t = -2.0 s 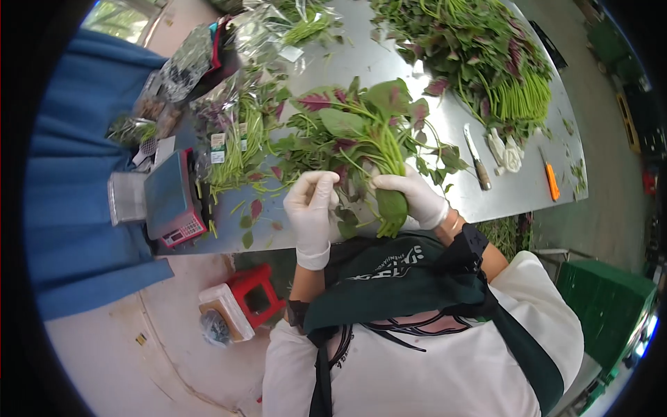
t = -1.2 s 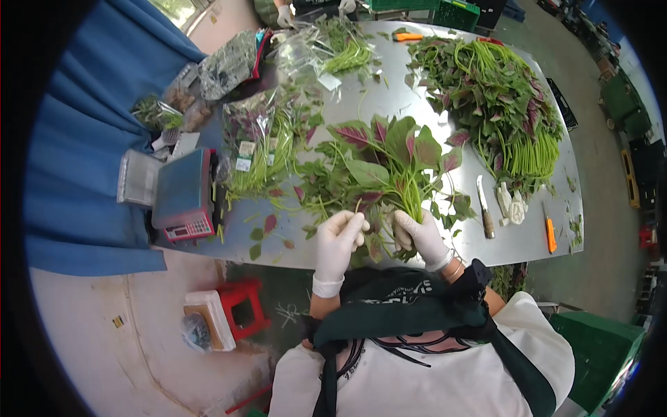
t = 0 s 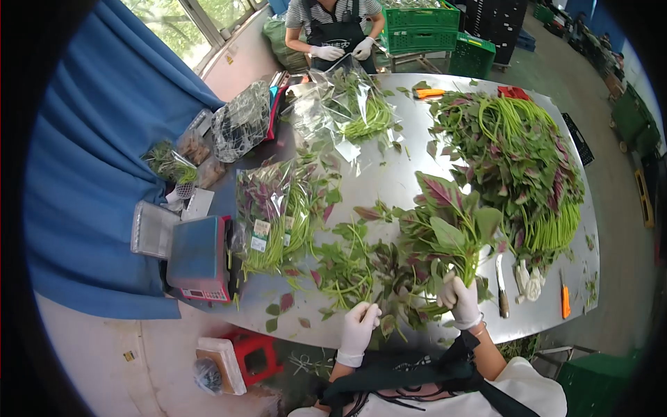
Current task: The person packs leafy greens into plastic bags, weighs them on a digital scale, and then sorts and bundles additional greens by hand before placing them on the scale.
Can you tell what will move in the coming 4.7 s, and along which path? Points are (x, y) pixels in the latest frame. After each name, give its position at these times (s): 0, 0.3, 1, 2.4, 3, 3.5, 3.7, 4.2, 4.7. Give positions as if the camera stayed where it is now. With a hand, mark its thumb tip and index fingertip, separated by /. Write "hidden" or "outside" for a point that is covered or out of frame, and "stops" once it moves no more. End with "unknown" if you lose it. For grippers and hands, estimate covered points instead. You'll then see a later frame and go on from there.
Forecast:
bunch of green and purple amaranth: (453, 231) (433, 185) (410, 170) (396, 259) (387, 285) (379, 303) (368, 311) (353, 310) (357, 299)
left hand: (375, 306)/(377, 314) (350, 279)/(331, 266) (366, 268)/(369, 264) (395, 332)/(414, 307) (381, 340)/(406, 309) (413, 359)/(430, 318) (411, 354)/(427, 328) (416, 339)/(423, 329) (421, 325)/(426, 325)
right hand: (454, 276)/(446, 280) (441, 224)/(435, 231) (422, 199)/(410, 201) (403, 309)/(406, 315) (396, 338)/(399, 339) (426, 350)/(405, 352) (423, 343)/(404, 352) (414, 343)/(402, 339) (409, 342)/(405, 348)

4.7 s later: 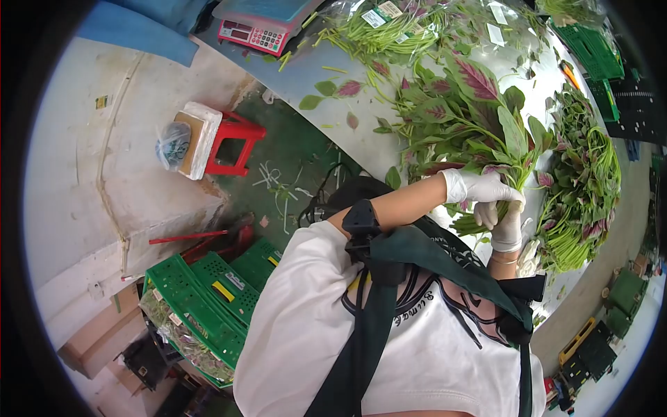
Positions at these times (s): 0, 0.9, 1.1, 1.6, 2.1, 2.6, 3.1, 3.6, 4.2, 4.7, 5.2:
bunch of green and purple amaranth: (485, 130) (475, 104) (482, 100) (485, 112) (497, 124) (491, 125) (481, 116) (489, 122) (447, 100) (383, 94) (463, 88)
left hand: (516, 202)/(507, 207) (514, 153)/(506, 169) (515, 162)/(505, 178) (513, 176)/(505, 175) (509, 190)/(498, 198) (512, 181)/(511, 188) (526, 170)/(521, 179) (505, 194)/(511, 160) (374, 86)/(393, 73) (305, 106)/(291, 58) (288, 93)/(321, 93)
right hand: (525, 204)/(491, 211) (501, 200)/(505, 174) (530, 178)/(528, 171) (501, 180)/(541, 158) (558, 166)/(566, 158) (536, 192)/(537, 188) (480, 193)/(493, 174) (519, 172)/(515, 162) (546, 167)/(542, 172) (491, 169)/(488, 176) (524, 140)/(519, 140)

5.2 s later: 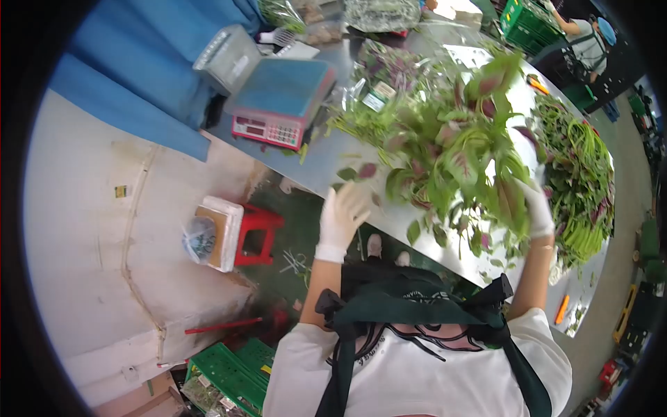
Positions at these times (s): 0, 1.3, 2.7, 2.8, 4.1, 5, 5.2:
bunch of green and purple amaranth: (464, 151) (272, 78) (280, 82) stops
small black camera cover: hidden hidden (207, 146) (225, 141) hidden hidden hidden
small black camera cover: hidden hidden hidden hidden (266, 216) (293, 152) (281, 150)
left hand: (329, 188)/(354, 183) (180, 201)/(209, 192) (177, 223)/(194, 199) (176, 220)/(193, 198) (246, 228)/(270, 253) (227, 219)/(260, 246) (230, 209)/(267, 244)
right hand: (518, 175)/(515, 177) (256, 98)/(264, 84) (205, 146)/(208, 149) (217, 153)/(227, 156) (251, 239)/(276, 218) (281, 151)/(290, 161) (270, 153)/(276, 150)

